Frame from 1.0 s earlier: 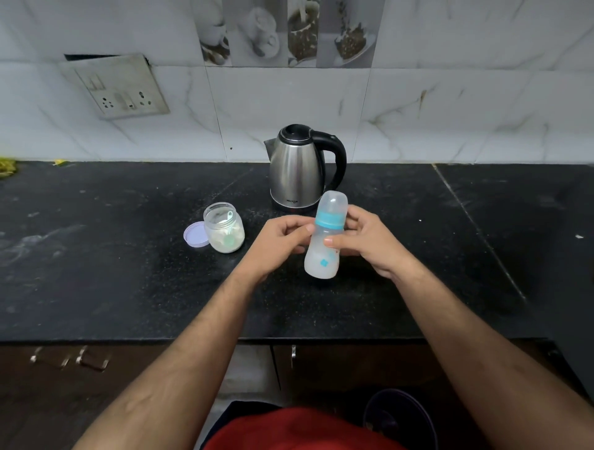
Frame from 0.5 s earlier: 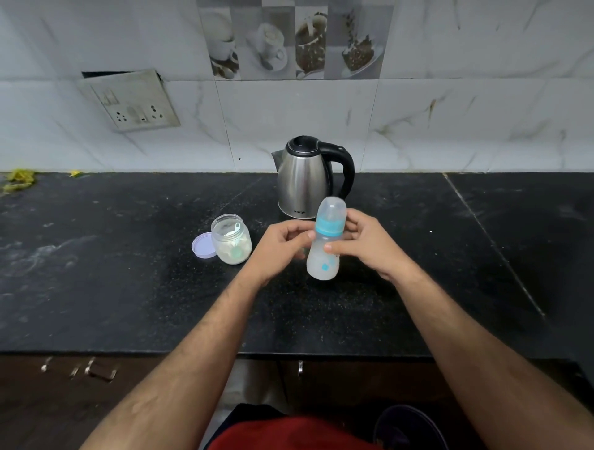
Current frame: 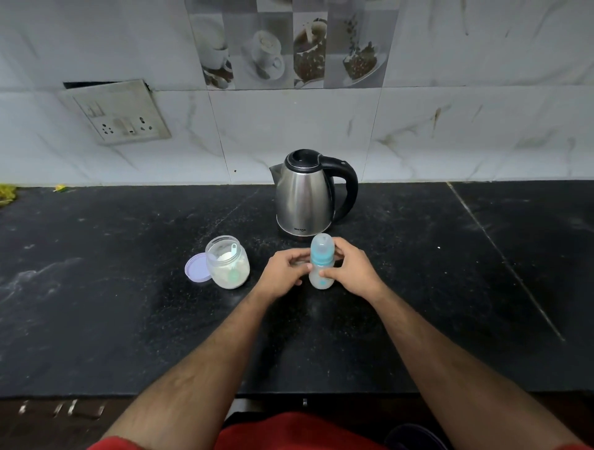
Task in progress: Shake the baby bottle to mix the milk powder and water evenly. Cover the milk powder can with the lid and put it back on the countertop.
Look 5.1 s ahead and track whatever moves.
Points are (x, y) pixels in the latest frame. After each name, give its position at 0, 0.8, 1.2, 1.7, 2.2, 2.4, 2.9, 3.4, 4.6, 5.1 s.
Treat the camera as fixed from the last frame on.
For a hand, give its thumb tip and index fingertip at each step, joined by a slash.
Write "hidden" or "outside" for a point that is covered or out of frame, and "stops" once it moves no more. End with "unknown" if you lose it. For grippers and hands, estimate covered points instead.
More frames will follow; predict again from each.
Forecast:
baby bottle with blue collar: (322, 262) (327, 234) stops
clear milk powder jar: (227, 263) (227, 263) (227, 263) (227, 263) (227, 263) (228, 261) (230, 254) (249, 248) (248, 253) (239, 248)
lavender jar lid: (199, 268) (199, 268) (199, 268) (199, 268) (199, 268) (199, 268) (199, 268) (199, 268) (227, 214) (239, 210)
left hand: (311, 266)/(317, 248) (316, 242)/(321, 225) (315, 256)/(310, 237) (253, 297)/(253, 281) (215, 285)/(200, 256) (220, 281)/(214, 242) (226, 264)/(220, 238) (214, 251)/(206, 237) (220, 202)/(226, 211) (232, 210)/(250, 204)
right hand: (321, 275)/(321, 243) (329, 247)/(330, 222) (338, 251)/(349, 228) (282, 298)/(282, 286) (246, 283)/(248, 254) (239, 283)/(241, 251) (222, 291)/(243, 242) (226, 277)/(259, 237) (226, 279)/(259, 241) (221, 269)/(247, 228)

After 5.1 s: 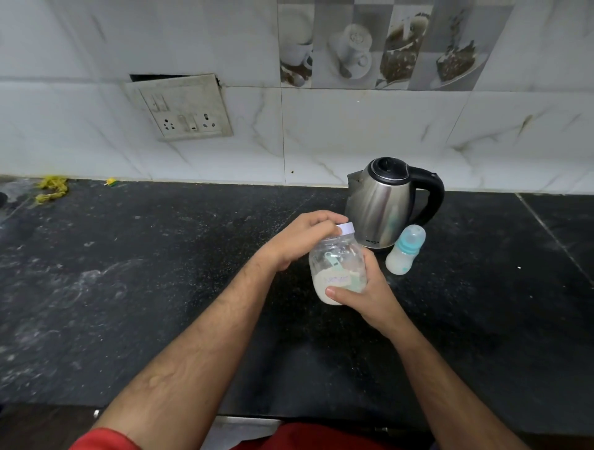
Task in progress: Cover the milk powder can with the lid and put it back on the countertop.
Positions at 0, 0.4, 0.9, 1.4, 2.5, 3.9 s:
clear milk powder jar: (338, 269) (339, 267) (336, 268) (353, 256) (351, 260) (357, 262)
lavender jar lid: (340, 228) (337, 228) (344, 224) (350, 220) (356, 217) (361, 241)
left hand: (338, 230)/(351, 222) (343, 217)/(357, 219) (351, 222)/(356, 219) (317, 219)/(318, 215) (378, 228)/(366, 207) (355, 265)/(350, 237)
right hand: (326, 294)/(343, 247) (329, 287)/(342, 245) (326, 285)/(339, 245) (344, 276)/(357, 236) (337, 275)/(356, 232) (353, 273)/(370, 244)

